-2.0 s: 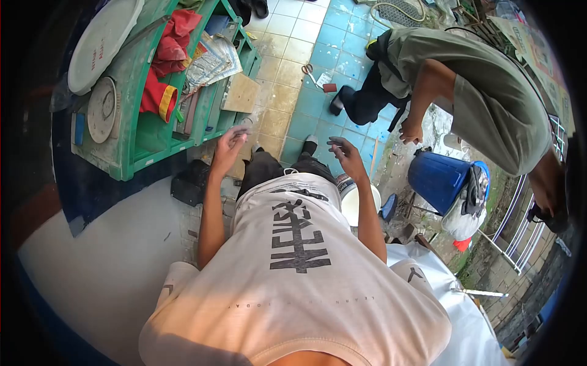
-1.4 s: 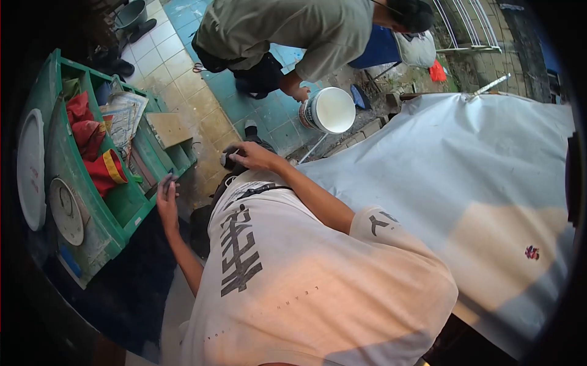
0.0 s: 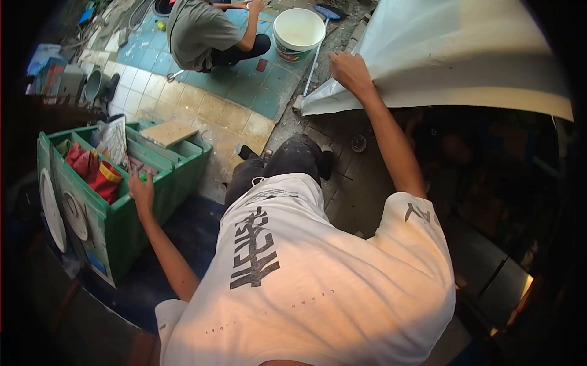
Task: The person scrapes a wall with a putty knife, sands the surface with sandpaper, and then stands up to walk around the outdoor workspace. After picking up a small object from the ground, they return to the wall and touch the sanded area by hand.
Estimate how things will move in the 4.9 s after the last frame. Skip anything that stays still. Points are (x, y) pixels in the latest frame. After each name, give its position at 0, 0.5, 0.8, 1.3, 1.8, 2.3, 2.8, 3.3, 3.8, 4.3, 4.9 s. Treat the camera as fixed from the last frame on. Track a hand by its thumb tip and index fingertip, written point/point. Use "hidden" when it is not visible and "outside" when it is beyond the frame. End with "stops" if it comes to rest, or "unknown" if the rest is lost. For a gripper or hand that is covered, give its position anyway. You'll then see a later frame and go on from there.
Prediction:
left hand: (150, 170)/(141, 166) (287, 215)/(277, 207) (291, 259)/(281, 255) (292, 309)/(284, 308) (340, 299)/(334, 299) (356, 287)/(351, 287) (364, 306)/(360, 305) (369, 281)/(366, 280) (378, 284)/(375, 284) (368, 307)/(365, 308) (369, 307)/(366, 308)
right hand: (334, 63)/(335, 61) (310, 165)/(296, 155) (320, 233)/(298, 222) (301, 284)/(287, 280) (304, 267)/(301, 268) (314, 261)/(311, 260) (316, 286)/(313, 284) (320, 271)/(318, 267) (286, 223)/(286, 219) (322, 309)/(320, 306) (322, 306)/(320, 303)

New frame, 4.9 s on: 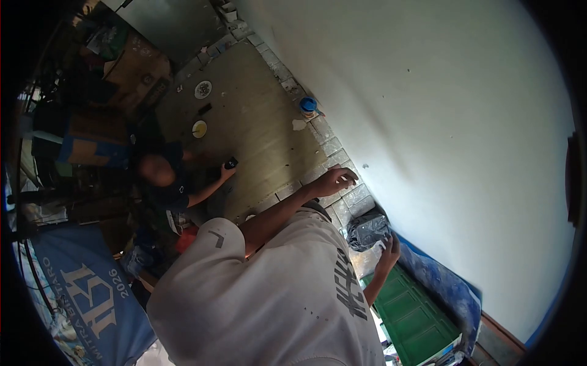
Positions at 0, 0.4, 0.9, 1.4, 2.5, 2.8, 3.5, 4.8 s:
left hand: (350, 184)/(355, 180) (345, 179)/(348, 176) (374, 208)/(375, 205) (381, 233)/(383, 231) (391, 208)/(388, 210) (398, 208)/(395, 208) (406, 241)/(403, 242) (409, 207)/(414, 198)
right hand: (390, 239)/(390, 233) (381, 238)/(382, 233) (381, 262)/(384, 256) (386, 274)/(390, 268) (404, 254)/(406, 248) (400, 257)/(402, 251) (389, 279)/(392, 274) (428, 249)/(431, 240)

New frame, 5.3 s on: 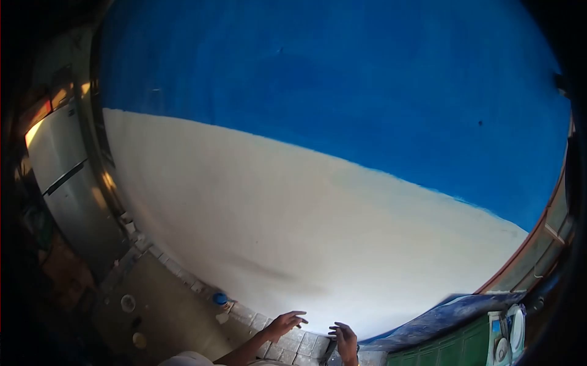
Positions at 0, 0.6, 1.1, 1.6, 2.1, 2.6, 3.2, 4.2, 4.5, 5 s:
left hand: (301, 321)/(306, 314) (286, 324)/(290, 317) (290, 323)/(295, 318) (274, 327)/(279, 322) (264, 334)/(269, 329) (265, 338)/(268, 332) (265, 338)/(269, 333) (265, 358)/(264, 352) (300, 352)/(299, 346) (381, 337)/(379, 332)
right hand: (337, 330)/(335, 324) (331, 325)/(328, 320) (332, 327)/(330, 322) (316, 325)/(312, 320) (303, 329)/(299, 324) (303, 332)/(298, 328) (301, 332)/(297, 328) (307, 337)/(298, 334) (344, 334)/(337, 331) (430, 353)/(428, 349)

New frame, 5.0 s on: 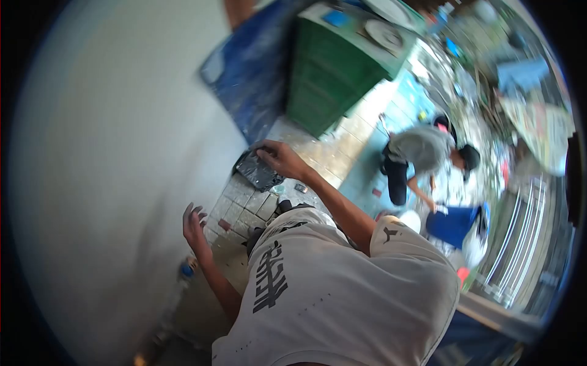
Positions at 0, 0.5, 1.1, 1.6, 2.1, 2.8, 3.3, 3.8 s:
left hand: (194, 214)/(193, 204) (263, 176)/(265, 167) (236, 166)/(242, 157) (210, 175)/(216, 169) (205, 187)/(211, 179) (225, 186)/(231, 179) (245, 184)/(250, 177) (313, 186)/(318, 180)
right hand: (261, 153)/(254, 150) (328, 168)/(325, 161) (302, 170)/(300, 162) (259, 193)/(257, 186) (247, 199)/(246, 190) (267, 207)/(266, 199) (295, 205)/(296, 197) (362, 218)/(361, 210)

